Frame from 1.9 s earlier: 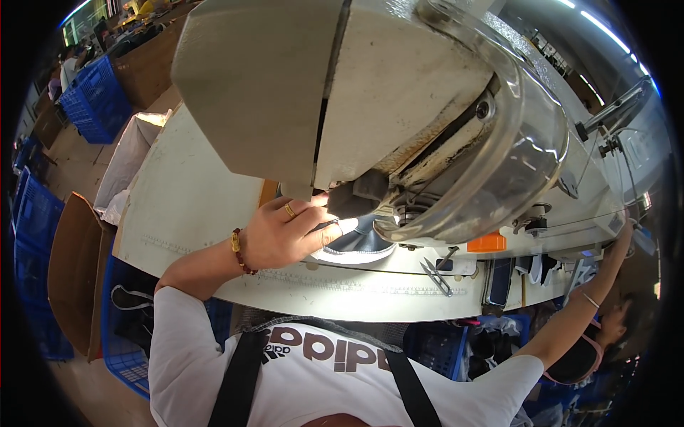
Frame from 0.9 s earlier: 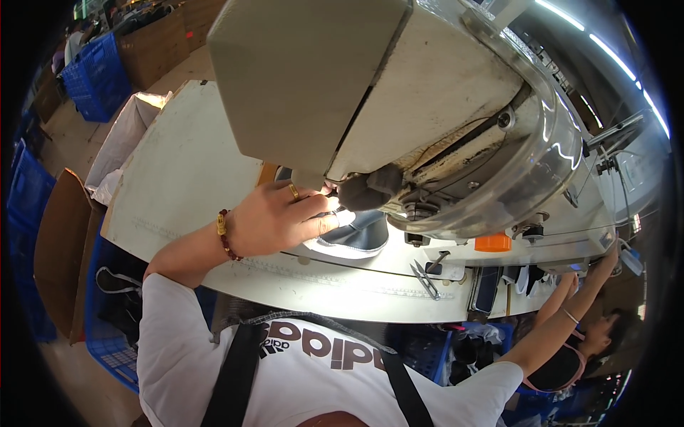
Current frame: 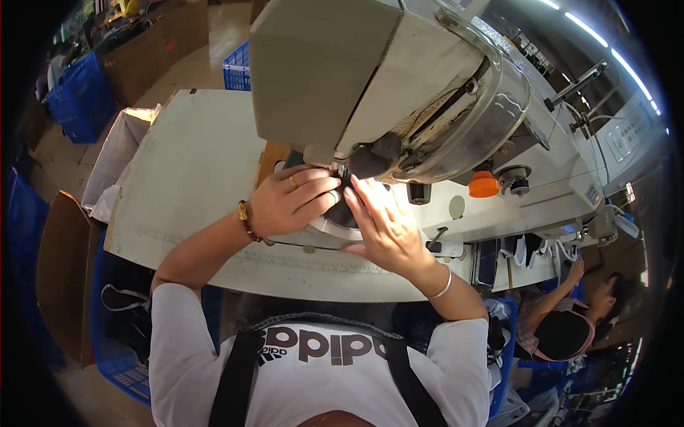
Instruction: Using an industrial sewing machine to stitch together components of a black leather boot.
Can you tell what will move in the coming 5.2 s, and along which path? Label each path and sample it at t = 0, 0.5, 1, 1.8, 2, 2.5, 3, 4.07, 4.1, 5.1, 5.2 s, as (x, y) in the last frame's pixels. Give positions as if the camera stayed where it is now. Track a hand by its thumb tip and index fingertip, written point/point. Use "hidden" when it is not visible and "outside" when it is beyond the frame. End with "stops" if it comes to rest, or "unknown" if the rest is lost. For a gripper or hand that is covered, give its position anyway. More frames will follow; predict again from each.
black leather boot upper: (338, 205) (336, 212) (331, 217) (322, 223) (323, 225) (323, 220) (322, 204) (332, 215) (331, 215) (329, 220) (328, 220)
left hand: (321, 202)/(330, 194) (308, 204)/(318, 195) (306, 199)/(309, 193) (298, 204)/(303, 200) (297, 204)/(300, 199) (284, 205)/(291, 197) (297, 196)/(292, 172) (301, 196)/(319, 187) (302, 196)/(320, 188) (297, 193)/(309, 186) (297, 192)/(308, 186)
right hand: (353, 234)/(348, 193) (356, 227)/(355, 190) (357, 224)/(344, 201) (345, 240)/(345, 232) (347, 235)/(343, 224) (351, 243)/(346, 224) (344, 220)/(351, 180) (351, 231)/(348, 190) (351, 230)/(348, 190) (347, 236)/(341, 215) (359, 226)/(344, 215)

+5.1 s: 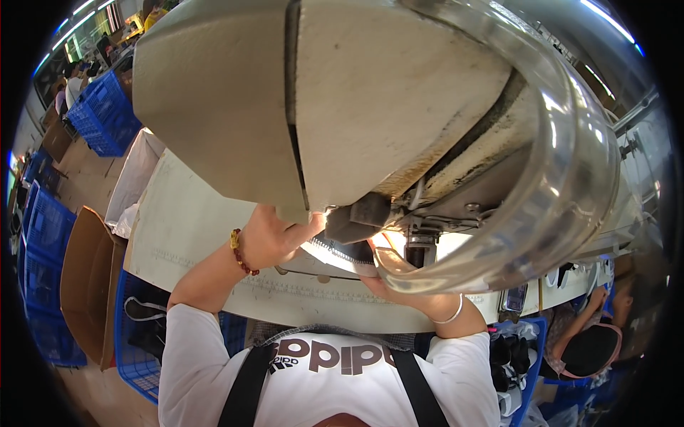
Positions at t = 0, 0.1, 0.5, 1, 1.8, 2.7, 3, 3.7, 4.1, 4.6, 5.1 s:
black leather boot upper: (342, 251) (341, 250) (342, 246) (342, 248) (341, 243) (330, 224) (308, 203) (223, 284) (234, 281) (247, 273) (257, 280)
left hand: (306, 223)/(316, 217) (306, 222)/(315, 218) (311, 225)/(323, 218) (306, 220)/(320, 213) (303, 215)/(319, 213) (299, 123)/(299, 106) (282, 119)/(278, 107) (180, 306)/(162, 311) (186, 299)/(174, 300) (196, 275)/(186, 272) (214, 315)/(193, 317)
right hand: (363, 265)/(357, 243) (378, 253)/(361, 242) (384, 249)/(373, 230) (375, 253)/(369, 235) (369, 262)/(364, 239) (391, 257)/(385, 230) (401, 211)/(409, 211) (298, 271)/(276, 278) (310, 274)/(284, 274) (305, 278)/(294, 260) (302, 299)/(288, 269)

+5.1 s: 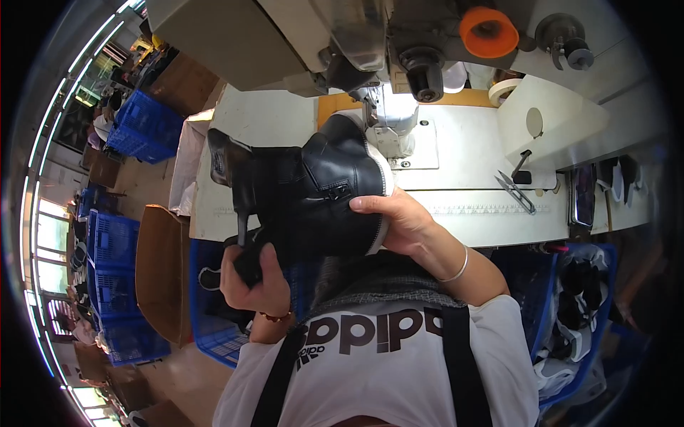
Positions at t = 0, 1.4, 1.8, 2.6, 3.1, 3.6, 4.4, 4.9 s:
black leather boot upper: (305, 195) (321, 199) (344, 195) stops
metal thread snips: (516, 192) (516, 192) (516, 192) (447, 217) (393, 202) (388, 197) (386, 200) (392, 192)
left hand: (265, 240)/(246, 247) (273, 279)/(323, 230) (344, 205)/(367, 211) (342, 206)/(367, 212) (341, 206)/(365, 209) (344, 207)/(366, 209) stops
right hand: (351, 206)/(337, 183) (354, 187)/(343, 178) (471, 197)/(476, 189) (441, 225)/(437, 198) (394, 215)/(385, 179) (393, 210)/(385, 177) (394, 211)/(385, 184) (399, 207)/(370, 188)

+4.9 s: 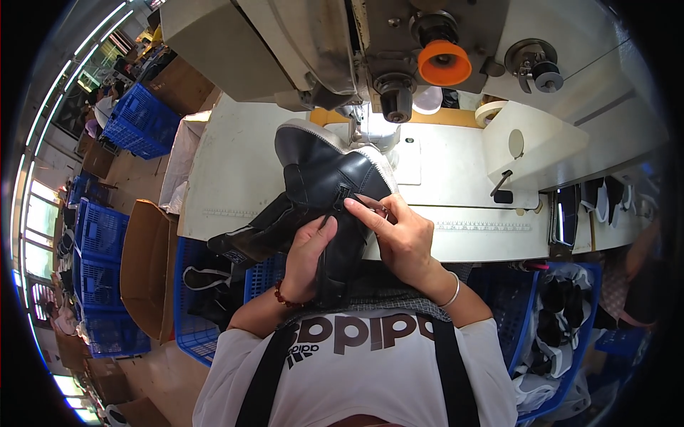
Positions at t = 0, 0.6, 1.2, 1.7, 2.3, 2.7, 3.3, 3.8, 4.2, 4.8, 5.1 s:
black leather boot upper: (324, 203) (324, 204) (326, 202) (324, 202) (326, 204) (329, 203) (327, 202) (316, 231) (310, 232) (317, 228) (319, 228)
metal thread snips: (371, 204) (366, 211) (368, 213) (365, 212) (357, 225) (389, 205) (401, 205) (365, 218) (338, 216) stops
left hand: (330, 218)/(350, 217) (331, 219)/(352, 218) (332, 219)/(352, 219) (339, 220)/(357, 219) (341, 216)/(357, 212) (333, 206)/(357, 205) (346, 243)/(358, 237) (302, 220)/(299, 202) (301, 215)/(300, 200) (311, 216)/(307, 203) (310, 219)/(307, 207)
right hand: (378, 219)/(351, 199) (376, 221)/(367, 194) (376, 229)/(353, 213) (359, 211)/(360, 197) (358, 219)/(360, 206) (381, 217)/(392, 197) (380, 214)/(395, 184) (365, 223)/(372, 204) (347, 223)/(348, 206) stops

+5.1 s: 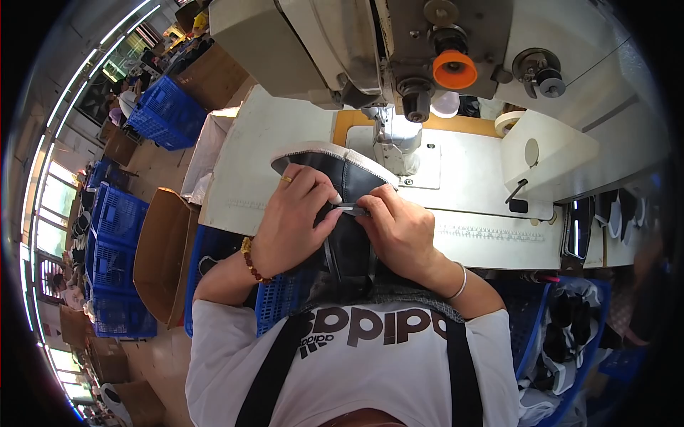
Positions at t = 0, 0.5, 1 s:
black leather boot upper: (340, 222) (340, 222) (326, 217)
metal thread snips: (355, 209) (354, 208) (387, 204)
left hand: (332, 212)/(330, 200) (334, 206)/(335, 192) (272, 215)/(261, 210)

